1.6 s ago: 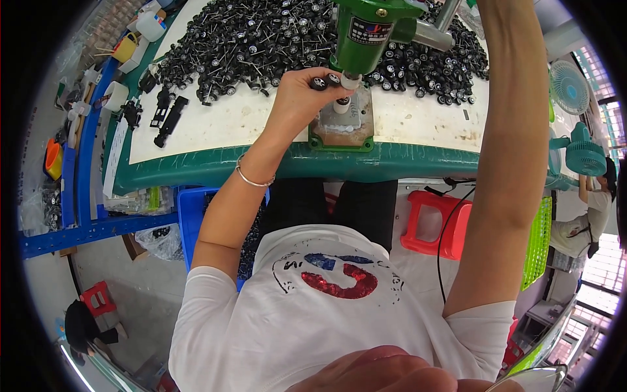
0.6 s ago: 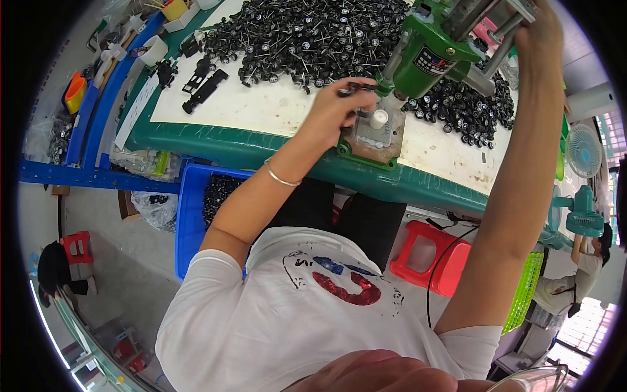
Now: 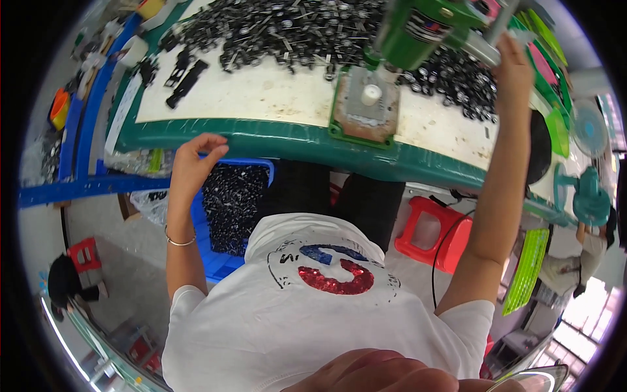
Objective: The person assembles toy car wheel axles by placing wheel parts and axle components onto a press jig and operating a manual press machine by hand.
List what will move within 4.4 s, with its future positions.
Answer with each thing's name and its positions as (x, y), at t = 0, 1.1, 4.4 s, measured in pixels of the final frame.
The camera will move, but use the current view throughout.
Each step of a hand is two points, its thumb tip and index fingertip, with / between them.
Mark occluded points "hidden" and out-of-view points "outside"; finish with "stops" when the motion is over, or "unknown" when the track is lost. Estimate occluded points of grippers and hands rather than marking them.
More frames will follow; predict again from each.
metal press lever with red knob: (502, 20) (502, 20) (538, 69)
metal axle with black wheel: hidden (319, 73) (364, 85)
left hand: (223, 154)/(221, 147) (313, 75)/(313, 74) (371, 88)/(371, 71)
right hand: (486, 34)/(481, 25) (372, 99)/(373, 89) unknown

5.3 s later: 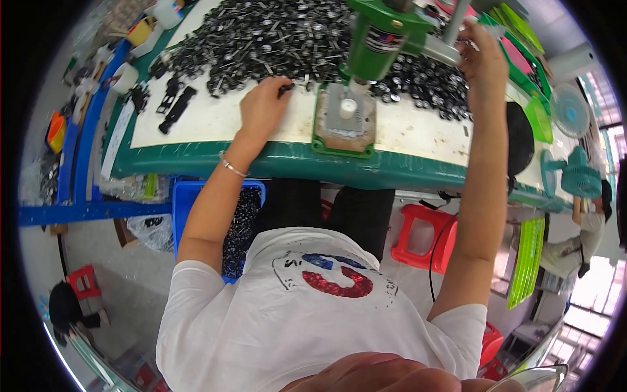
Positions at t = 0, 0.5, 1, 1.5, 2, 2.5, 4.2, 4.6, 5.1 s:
metal axle with black wheel: hidden (302, 74) (314, 88) (351, 94) (352, 98) (353, 100) hidden hidden hidden
metal axle with black wheel: hidden hidden hidden hidden hidden hidden hidden (280, 93) (295, 87)
small black toy wheel: hidden (419, 102) (350, 104) (350, 107) (350, 107) (350, 107) hidden hidden hidden
left hand: (287, 92)/(287, 84) (302, 80)/(299, 72) (316, 95)/(316, 91) (347, 100)/(346, 93) (358, 98)/(359, 93) (356, 100)/(356, 95) (273, 92)/(273, 89) (281, 99)/(275, 93) (291, 85)/(290, 88)
right hand: (475, 28)/(461, 22) (417, 109)/(421, 104) (355, 101)/(353, 96) (378, 94)/(373, 85) unknown

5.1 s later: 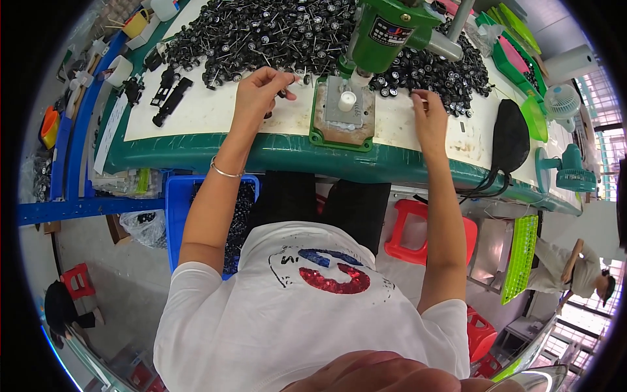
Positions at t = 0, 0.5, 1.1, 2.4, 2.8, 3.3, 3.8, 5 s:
metal press lever with red knob: (462, 17) (462, 17) (462, 17) (470, 49) hidden hidden hidden outside
metal axle with black wheel: (292, 79) (309, 79) (349, 91) (348, 92) (348, 92) (348, 92) (352, 93) (288, 94)
small black toy wheel: (415, 95) (346, 97) hidden (347, 99) (347, 99) (347, 99) (347, 99) hidden
left hand: (288, 77)/(287, 81) (312, 86)/(308, 82) (356, 90)/(357, 84) (350, 90)/(347, 85) (349, 89)/(346, 83) (349, 89)/(346, 82) (352, 90)/(348, 83) (293, 72)/(300, 71)
right hand: (412, 96)/(412, 92) (351, 93)/(349, 88) (433, 51)/(420, 46) unknown

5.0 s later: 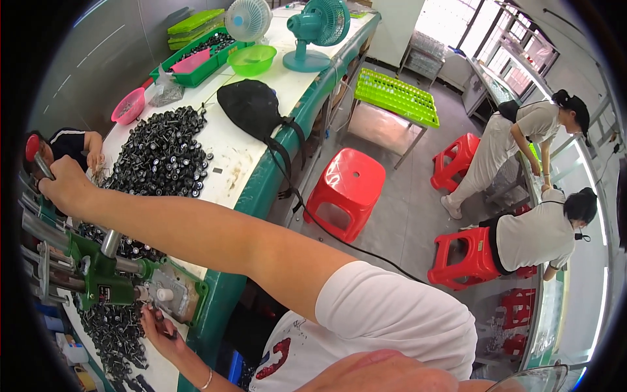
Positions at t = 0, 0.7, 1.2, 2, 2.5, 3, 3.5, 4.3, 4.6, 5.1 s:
metal press lever with red knob: (44, 168) (93, 227) stops
metal axle with black wheel: (160, 321) (166, 330) (178, 353) hidden hidden hidden hidden hidden hidden hidden
small black toy wheel: hidden hidden hidden hidden hidden hidden (175, 205) (175, 241) (159, 290) (160, 292)
left hand: (144, 313)/(144, 305) (152, 325)/(150, 314) (166, 352)/(160, 342) (251, 367)/(249, 366) (242, 306)/(232, 302) (264, 316)/(260, 312) (269, 316)/(267, 315) (271, 310)/(271, 307) stops
right hand: (49, 187)/(54, 193) (118, 200)/(119, 201) (191, 218)/(187, 217) (185, 202)/(177, 198) (181, 209)/(177, 207) (180, 204)/(176, 204) (180, 204)/(174, 202) (179, 235)/(171, 230) (168, 282)/(162, 281) (168, 289)/(152, 282)

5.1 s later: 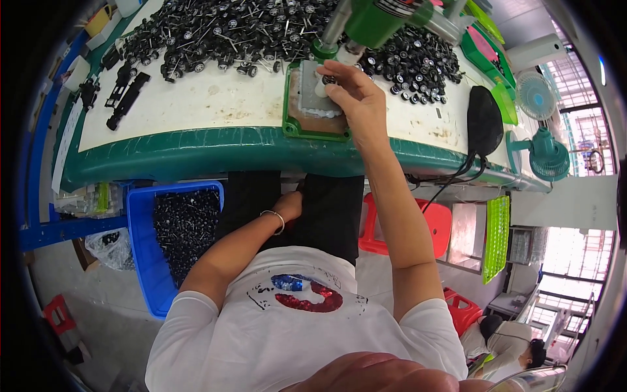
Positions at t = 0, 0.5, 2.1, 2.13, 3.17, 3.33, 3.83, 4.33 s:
left hand: (295, 204)/(297, 202) (290, 201)/(293, 196) (293, 198)/(297, 191) (292, 197)/(296, 190) (145, 101)/(162, 81) (215, 98)/(209, 74) (266, 78)/(266, 67) (254, 62)/(252, 54)
right hand: (329, 89)/(327, 65) (373, 116)/(383, 97) (359, 76)/(388, 61) (361, 77)/(388, 62) (462, 138)/(464, 125) (413, 126)/(427, 106) (357, 96)/(393, 70) (376, 89)/(398, 72)

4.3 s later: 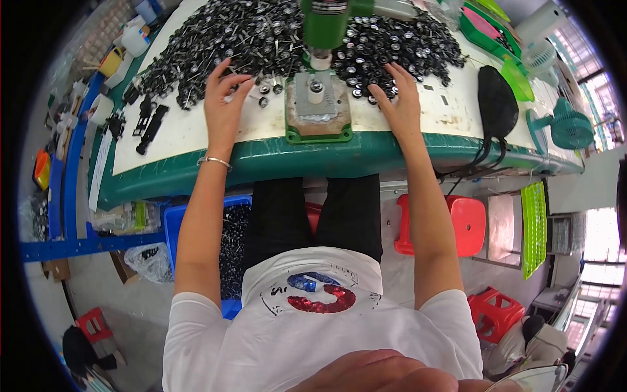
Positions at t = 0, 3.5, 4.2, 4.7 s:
bunch of black wheel axles: hidden (230, 100) (256, 88) (255, 94)
small black toy wheel: hidden hidden (382, 102) (317, 88)
left hand: (251, 83)/(249, 77) (234, 98)/(238, 80) (266, 95)/(265, 91) (265, 96)/(265, 90)

